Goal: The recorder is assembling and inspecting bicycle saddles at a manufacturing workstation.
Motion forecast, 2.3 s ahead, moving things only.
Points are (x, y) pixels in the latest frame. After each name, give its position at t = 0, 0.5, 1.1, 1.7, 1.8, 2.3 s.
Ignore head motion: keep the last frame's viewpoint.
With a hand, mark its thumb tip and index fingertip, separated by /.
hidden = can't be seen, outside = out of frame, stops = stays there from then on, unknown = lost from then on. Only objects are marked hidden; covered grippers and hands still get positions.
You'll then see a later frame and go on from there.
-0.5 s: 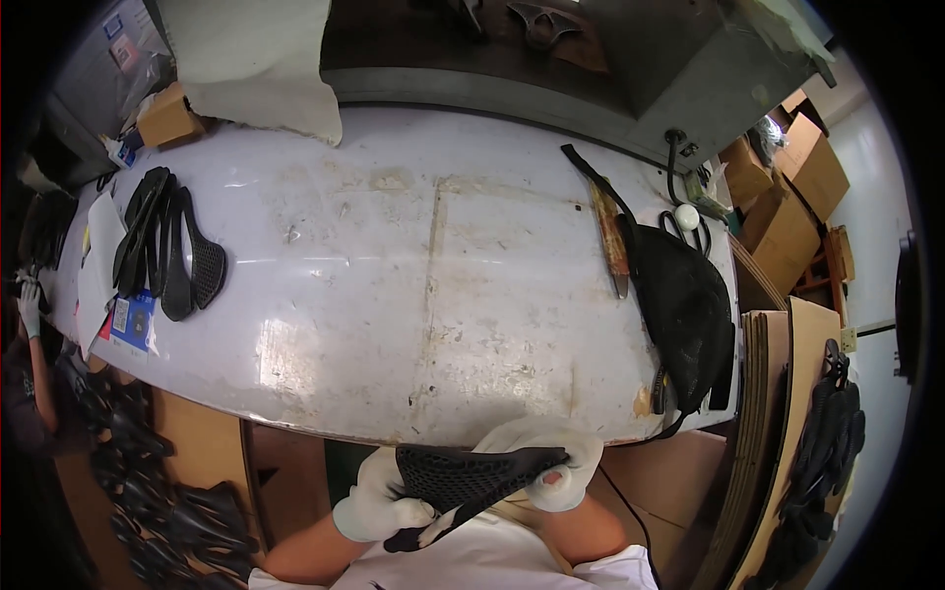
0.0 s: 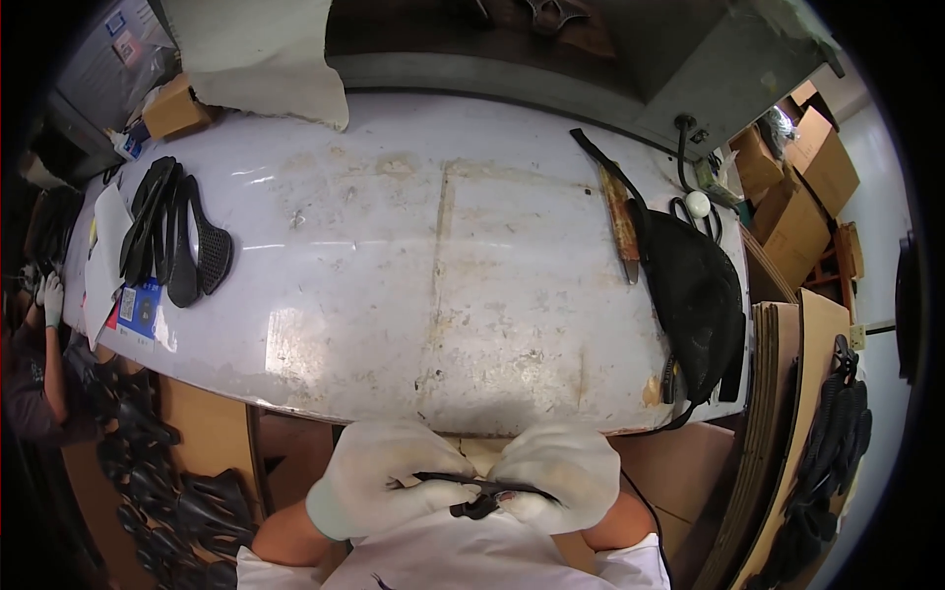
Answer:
left hand: (467, 495)/(469, 466) (458, 477)/(446, 431) (485, 493)/(464, 450) (487, 498)/(466, 457) (486, 499)/(464, 457) (496, 459)/(471, 457)
right hand: (496, 493)/(501, 477) (489, 436)/(494, 429) (506, 488)/(514, 443) (502, 488)/(522, 453) (500, 491)/(521, 454) (512, 450)/(516, 453)

